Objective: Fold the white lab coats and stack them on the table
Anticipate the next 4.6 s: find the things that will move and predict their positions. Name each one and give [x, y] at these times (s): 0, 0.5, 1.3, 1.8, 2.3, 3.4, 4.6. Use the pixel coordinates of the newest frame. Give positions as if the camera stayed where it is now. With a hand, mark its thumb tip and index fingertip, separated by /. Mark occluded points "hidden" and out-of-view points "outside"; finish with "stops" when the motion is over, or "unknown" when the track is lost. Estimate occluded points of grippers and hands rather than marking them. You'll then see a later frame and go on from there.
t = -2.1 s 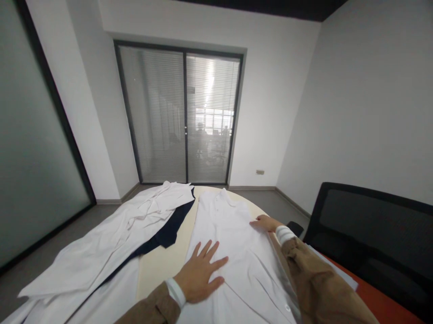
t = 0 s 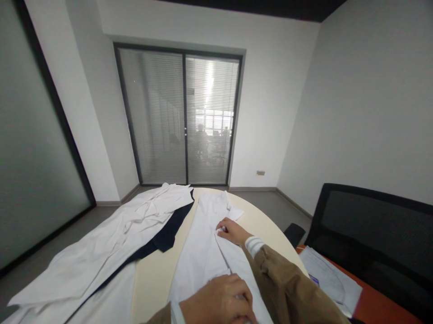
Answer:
white lab coat: [215, 265] [215, 264] [212, 260] [211, 260] [213, 261] hidden [214, 249]
left hand: outside/[255, 321] outside outside unknown
right hand: [219, 234]/[217, 231] [219, 234]/[217, 231] [221, 223]/[220, 224] [219, 224]/[217, 226] [217, 234]/[216, 230] unknown

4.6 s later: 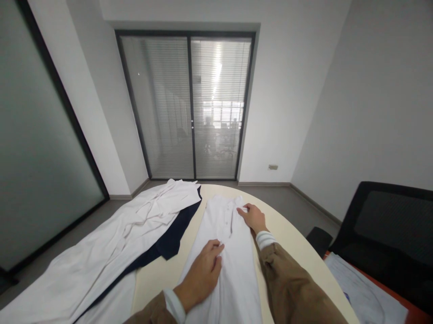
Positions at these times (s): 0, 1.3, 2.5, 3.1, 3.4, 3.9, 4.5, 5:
white lab coat: [225, 261] [224, 278] [219, 278] [219, 283] [220, 283] [222, 287] stops
left hand: [220, 258]/[227, 247] [216, 296]/[231, 273] outside outside outside [215, 289]/[220, 296] outside [223, 323]/outside
right hand: [239, 209]/[244, 209] [227, 236]/[227, 221] [219, 248]/[227, 231] [221, 249]/[223, 232] [227, 252]/[220, 240] [231, 275]/[222, 273] [241, 265]/[240, 261] [231, 282]/[220, 271]

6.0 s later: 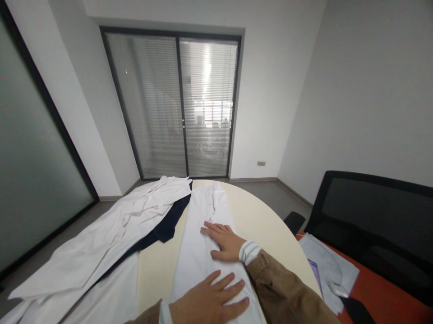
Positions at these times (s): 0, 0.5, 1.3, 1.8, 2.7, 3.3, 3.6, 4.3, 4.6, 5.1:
white lab coat: [210, 255] [211, 254] [211, 254] [211, 251] [210, 246] [214, 258] [215, 265] [213, 256] stops
right hand: [213, 256]/[202, 228] [205, 256]/[203, 225] [213, 239]/[208, 224] [220, 216]/[218, 212] [220, 197]/[222, 199] [235, 221]/[226, 218] [232, 227]/[230, 235] [226, 223]/[227, 218] [229, 225]/[232, 230] [227, 235]/[228, 238]

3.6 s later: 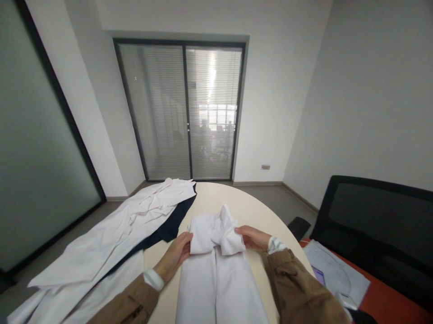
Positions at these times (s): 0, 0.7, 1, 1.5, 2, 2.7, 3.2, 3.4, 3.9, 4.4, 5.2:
white lab coat: [216, 265] [215, 257] [214, 257] [214, 259] [215, 257] [218, 254] [215, 244] [214, 244] [214, 246] [214, 232] [214, 239]
left hand: [194, 235]/[195, 238] [198, 225]/[201, 224] [194, 231]/[198, 227] [200, 240]/[198, 230] [191, 247]/[189, 261] [203, 262]/[196, 235] [197, 237]/[195, 229] [195, 235]/[191, 228] [193, 249]/[196, 231] [192, 235]/[192, 226] [194, 249]/[193, 254]
right hand: [234, 229]/[232, 238] [228, 226]/[229, 220] [231, 227]/[234, 233] [228, 237]/[230, 240] [233, 221]/[240, 227] [230, 232]/[230, 214] [232, 228]/[228, 218] [233, 235]/[227, 227] [237, 260]/[222, 233] [230, 244]/[223, 226] [233, 260]/[229, 251]

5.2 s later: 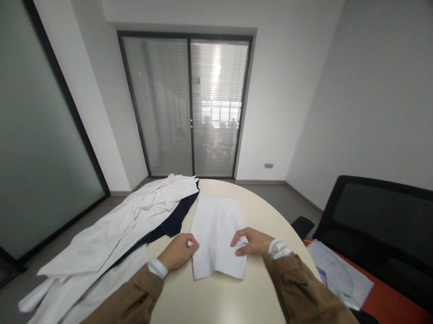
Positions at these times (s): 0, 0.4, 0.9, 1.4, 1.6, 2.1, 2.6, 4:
white lab coat: [218, 236] [217, 230] [217, 228] [216, 229] [217, 229] [218, 229] [216, 233] [218, 263]
left hand: [198, 245]/[197, 250] [197, 240]/[197, 231] [198, 234]/[194, 231] [197, 250]/[197, 247] [194, 255]/[196, 249] [195, 255]/[195, 254] [204, 262]/[194, 268] [192, 219]/[196, 213]
right hand: [237, 257]/[233, 248] [238, 249]/[234, 235] [238, 240]/[238, 237] [240, 261]/[236, 257] [241, 264]/[236, 258] [238, 230]/[247, 241] [214, 260]/[210, 240] [236, 218]/[233, 211]

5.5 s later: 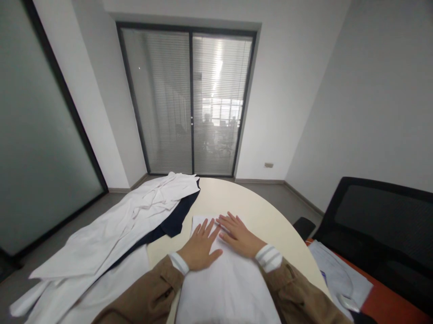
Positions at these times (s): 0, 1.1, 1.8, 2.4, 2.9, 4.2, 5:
white lab coat: [222, 270] [221, 268] [214, 256] [219, 246] [219, 247] [223, 244] [223, 240]
left hand: [220, 248]/[219, 224] [200, 229]/[195, 213] [198, 213]/[196, 207] [202, 233]/[205, 223] [198, 237]/[203, 222] [202, 227]/[203, 220] [197, 225]/[197, 218]
right hand: [221, 236]/[217, 220] [238, 220]/[243, 206] [233, 232]/[229, 220] [238, 235]/[234, 212] [238, 239]/[230, 223] [238, 228]/[234, 218] [237, 227]/[234, 221]

